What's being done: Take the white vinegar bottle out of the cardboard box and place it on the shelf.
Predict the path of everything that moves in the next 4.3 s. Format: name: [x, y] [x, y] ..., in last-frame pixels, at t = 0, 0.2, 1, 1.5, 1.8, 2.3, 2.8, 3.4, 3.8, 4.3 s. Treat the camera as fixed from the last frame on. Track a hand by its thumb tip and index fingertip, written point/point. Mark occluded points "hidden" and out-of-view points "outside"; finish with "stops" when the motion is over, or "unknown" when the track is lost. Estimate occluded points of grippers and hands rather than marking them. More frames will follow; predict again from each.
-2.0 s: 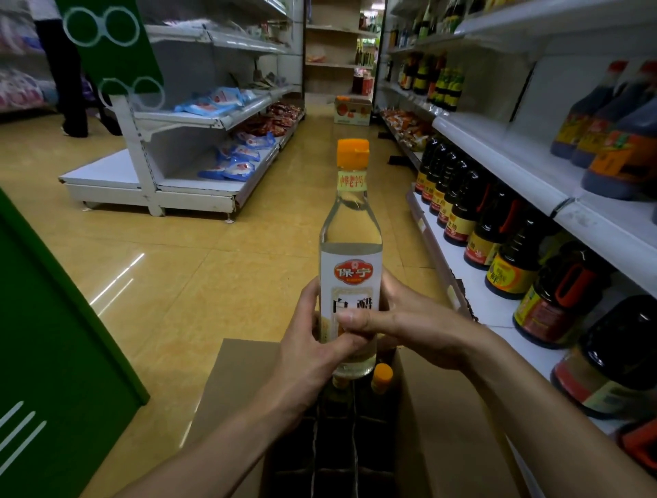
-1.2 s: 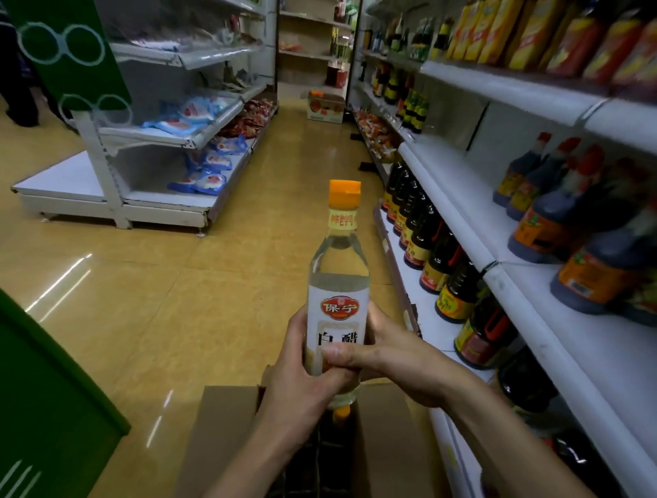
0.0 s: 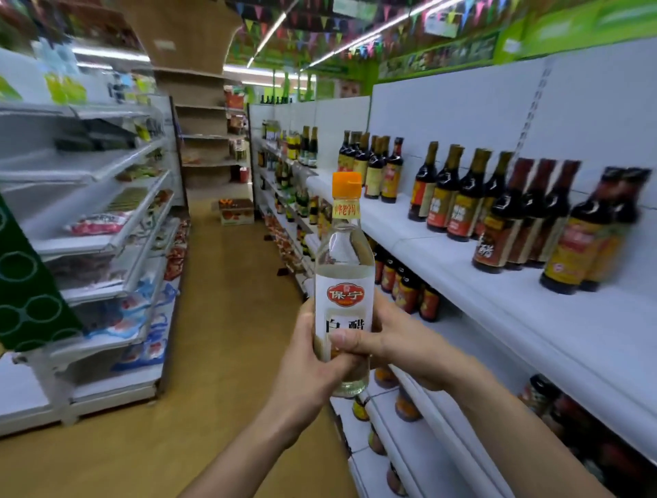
white vinegar bottle with orange cap: [345, 287] [424, 271] outside outside outside outside outside outside stops
left hand: [355, 351]/[339, 304] [433, 334]/[406, 279] outside outside outside outside outside outside outside outside
right hand: [331, 335]/[331, 288] [399, 320]/[401, 270] outside outside outside outside outside outside outside outside

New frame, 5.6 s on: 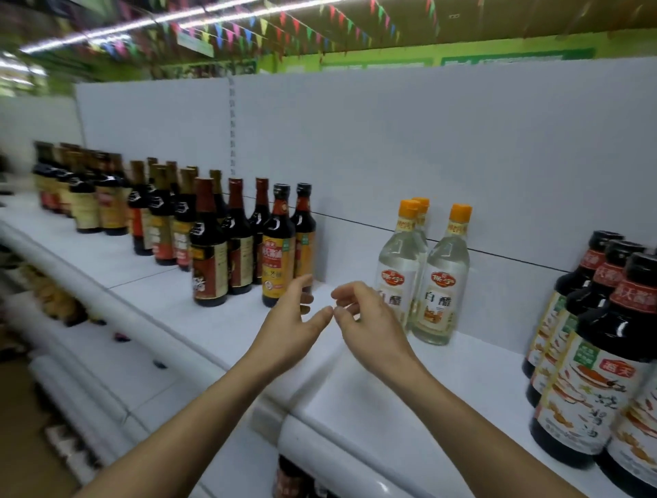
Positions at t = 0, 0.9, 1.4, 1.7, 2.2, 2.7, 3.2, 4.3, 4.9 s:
left hand: [330, 304]/[317, 273] outside outside outside outside outside outside outside outside
right hand: [340, 304]/[333, 293] outside outside outside outside outside outside outside outside

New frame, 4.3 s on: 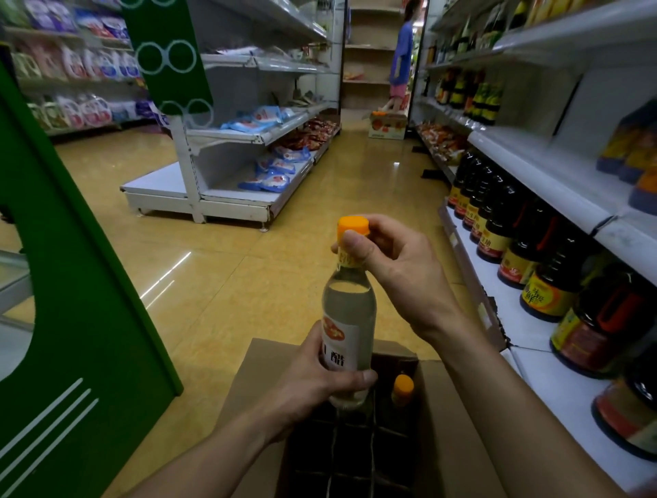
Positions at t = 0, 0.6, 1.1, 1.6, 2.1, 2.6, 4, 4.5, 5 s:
white vinegar bottle with orange cap: [349, 314] [345, 264] [345, 260] [353, 129] hidden hidden hidden hidden hidden
left hand: [371, 381]/[353, 329] [380, 329]/[334, 276] [365, 329]/[344, 276] [385, 278]/[353, 234] unknown
right hand: [345, 233]/[340, 226] [331, 300]/[340, 255] [345, 297]/[336, 256] [358, 242]/[346, 208] unknown

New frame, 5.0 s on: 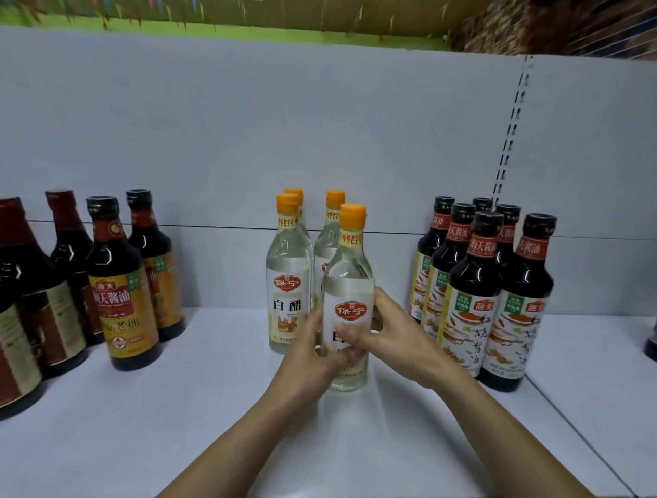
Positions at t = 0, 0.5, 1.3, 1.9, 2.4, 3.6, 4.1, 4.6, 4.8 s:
white vinegar bottle with orange cap: [348, 300] [345, 291] [338, 283] [334, 278] [333, 278] [333, 282] [333, 282] hidden hidden
left hand: [360, 348]/[348, 311] [312, 329]/[285, 335] [304, 328]/[287, 315] [305, 329]/[289, 313] [302, 329]/[289, 313] [256, 345]/[236, 325] outside unknown
right hand: [334, 324]/[343, 292] [332, 330]/[341, 298] [326, 337]/[340, 313] [318, 344]/[336, 317] [315, 342]/[336, 318] [268, 354]/[265, 340] outside unknown

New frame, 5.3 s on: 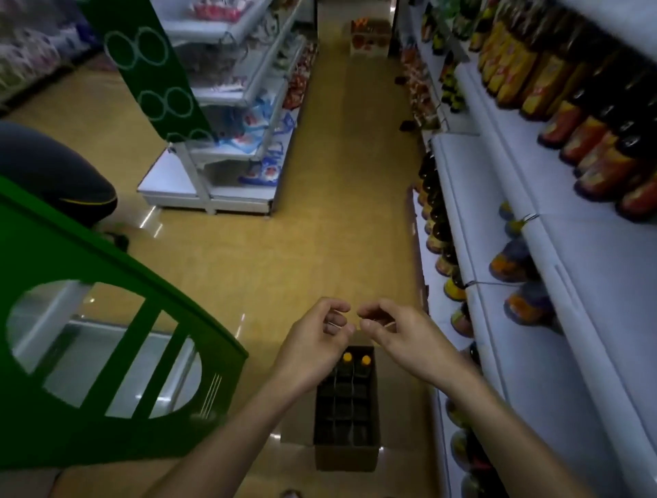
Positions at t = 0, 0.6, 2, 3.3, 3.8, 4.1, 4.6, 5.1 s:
white vinegar bottle with orange cap: [346, 371] [346, 371] [348, 365] [350, 356] [355, 369] [349, 356] [347, 351] [355, 342]
left hand: [352, 323]/[351, 307] [347, 375]/[345, 361] [345, 376]/[343, 345] [358, 363]/[344, 343] [361, 391]/[364, 371] [360, 372]/[349, 355] [355, 370]/[344, 349] [365, 367]/[353, 343]
right hand: [360, 318]/[356, 311] [354, 361]/[352, 354] [345, 357]/[347, 347] [338, 347]/[353, 328] [352, 365]/[344, 342] [341, 362]/[347, 337] [344, 365]/[344, 336] [355, 354]/[352, 330]

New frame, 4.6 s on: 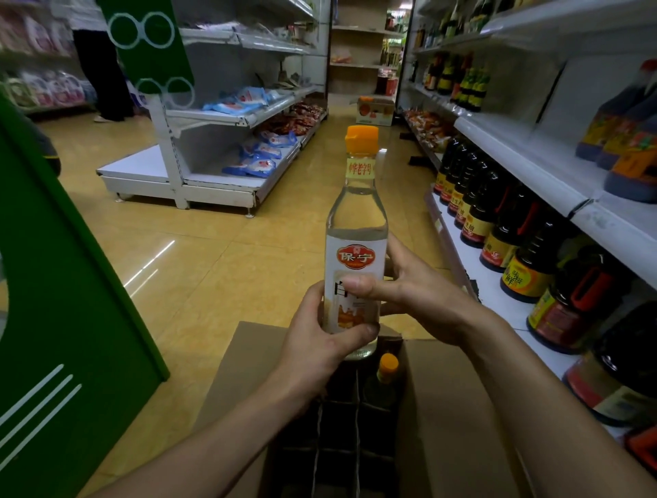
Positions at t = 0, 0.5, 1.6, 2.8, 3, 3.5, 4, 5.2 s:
white vinegar bottle with orange cap: [355, 246] [388, 149] hidden hidden hidden hidden hidden hidden
left hand: [372, 328]/[346, 280] [412, 253]/[375, 199] unknown
right hand: [346, 280]/[349, 229] [388, 161]/[377, 137] unknown

